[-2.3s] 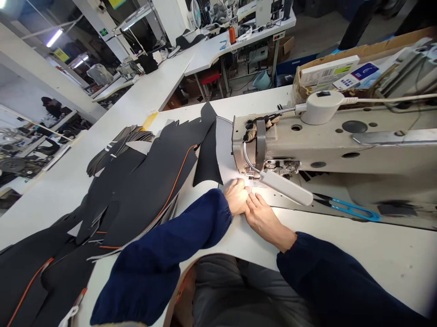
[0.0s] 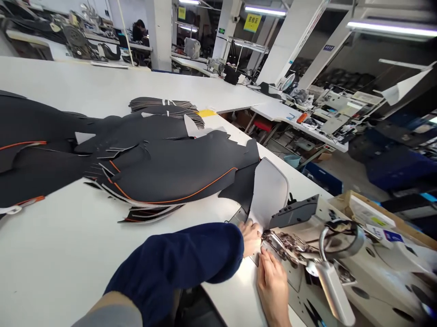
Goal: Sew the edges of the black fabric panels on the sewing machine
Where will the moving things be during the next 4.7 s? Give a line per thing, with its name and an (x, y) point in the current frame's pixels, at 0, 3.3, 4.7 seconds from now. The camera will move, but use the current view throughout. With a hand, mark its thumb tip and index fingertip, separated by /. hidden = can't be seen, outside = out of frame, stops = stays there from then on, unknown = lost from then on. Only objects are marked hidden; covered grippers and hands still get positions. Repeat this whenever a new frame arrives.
black fabric panel with orange piping: (179, 169) hidden (207, 208)
curved grey-backed fabric piece: hidden (166, 112) (219, 258)
left hand: (257, 245)/(256, 239) (151, 103)/(151, 106) (248, 233)/(250, 232)

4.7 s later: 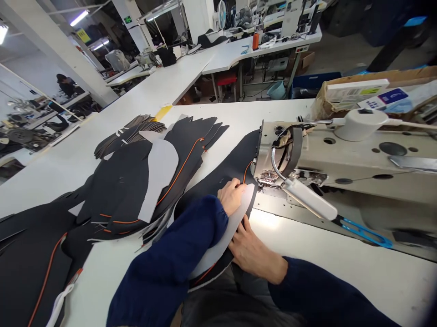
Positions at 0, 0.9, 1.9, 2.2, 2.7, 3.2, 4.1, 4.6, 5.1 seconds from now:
black fabric panel with orange piping: (213, 191) (217, 191) (211, 198) (213, 191) (217, 181) (221, 169) (221, 158) stops
curved grey-backed fabric piece: (231, 225) (241, 225) (240, 200) (240, 196) (240, 191) (239, 184) (239, 169) (238, 164) (238, 159)
left hand: (244, 190)/(247, 187) (253, 190)/(255, 190) (250, 232)/(255, 212) (252, 230)/(255, 213) (250, 223)/(254, 212) (247, 219)/(252, 210) (252, 206)/(253, 206) (250, 204)/(255, 201) (255, 200)/(257, 199)
right hand: (229, 257)/(224, 238) (233, 257)/(232, 240) (235, 280)/(232, 261) (246, 261)/(240, 254) (242, 258)/(238, 250) (244, 245)/(239, 238) (240, 235)/(234, 234) (246, 222)/(242, 222) (252, 219)/(246, 211)

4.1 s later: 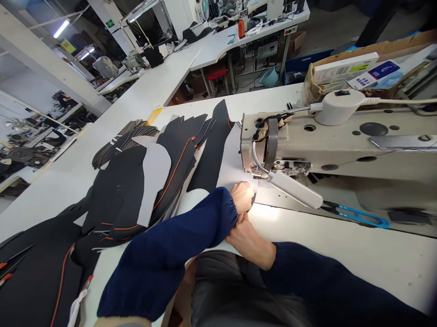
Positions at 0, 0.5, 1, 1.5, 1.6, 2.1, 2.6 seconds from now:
curved grey-backed fabric piece: (231, 165) (231, 160) (230, 155) (230, 153) (230, 153) stops
right hand: (237, 230)/(232, 230) (243, 217)/(240, 217) (249, 213)/(243, 206) (250, 211)/(246, 201) (252, 209)/(248, 199) (256, 204)/(251, 198) (261, 202)/(256, 198)

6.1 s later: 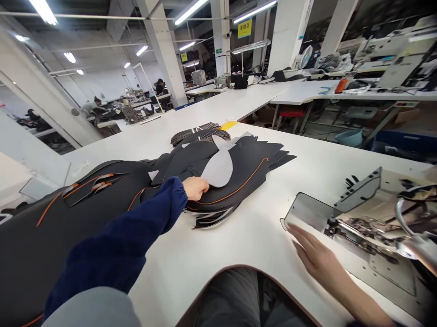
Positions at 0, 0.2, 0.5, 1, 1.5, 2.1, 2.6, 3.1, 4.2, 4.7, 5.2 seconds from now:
curved grey-backed fabric piece: (217, 170) (219, 166) (221, 166) (218, 185) (269, 259) (276, 269) (281, 269) (287, 273) (306, 235) (307, 230) (306, 225)
black fabric panel with orange piping: (240, 174) (236, 180) (239, 176) (252, 225) (259, 205) (253, 213) (256, 213) (260, 214) (262, 210) (272, 202) (276, 196)
left hand: (201, 193)/(206, 196) (211, 176)/(206, 181) (228, 161)/(219, 156) (238, 154)/(233, 153) (307, 241)/(295, 226) (313, 255)/(315, 239) (319, 253)/(321, 239) (331, 258)/(326, 240) (318, 275)/(321, 256) (315, 274)/(318, 262) (312, 267)/(319, 258)
right hand: (284, 225)/(277, 211) (262, 187)/(253, 179) (261, 183)/(249, 176) (299, 260)/(285, 238) (286, 274)/(282, 272) (292, 288)/(286, 276) (296, 290)/(290, 276) (304, 294)/(298, 278) (308, 311)/(300, 284) (310, 304)/(299, 285) (304, 291)/(294, 276)

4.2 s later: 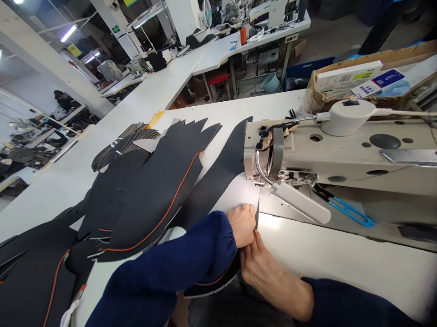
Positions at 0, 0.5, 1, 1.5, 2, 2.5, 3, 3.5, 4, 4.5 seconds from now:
curved grey-backed fabric piece: (236, 198) (236, 193) (234, 188) (233, 182) (231, 172) (232, 165) (232, 165) (230, 160) stops
black fabric panel with orange piping: (210, 189) (215, 176) (217, 169) (217, 161) (213, 157) stops
left hand: (249, 230)/(251, 209) (248, 229)/(250, 216) (245, 225)/(250, 212) (244, 218)/(248, 210) (247, 209)/(253, 200) (249, 208)/(250, 205) (241, 214)/(244, 210) (249, 209)/(255, 200) (245, 209)/(250, 198) (249, 208)/(253, 201)
right hand: (248, 266)/(240, 245) (247, 260)/(240, 247) (244, 250)/(235, 241) (242, 238)/(237, 232) (241, 233)/(238, 225) (245, 226)/(239, 222) (247, 228)/(241, 216) (259, 214)/(254, 204) (259, 211)/(255, 203) (267, 210)/(262, 206)

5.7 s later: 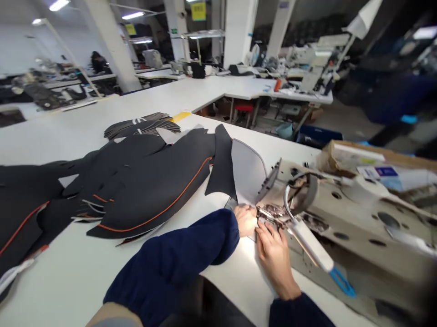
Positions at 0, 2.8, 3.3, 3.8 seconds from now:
black fabric panel with orange piping: (156, 186) hidden (193, 243) (207, 203)
curved grey-backed fabric piece: hidden (131, 141) (210, 167) (211, 262)
left hand: (254, 224)/(253, 221) (113, 157)/(99, 142) (175, 199)/(180, 195) (255, 235)/(256, 213)

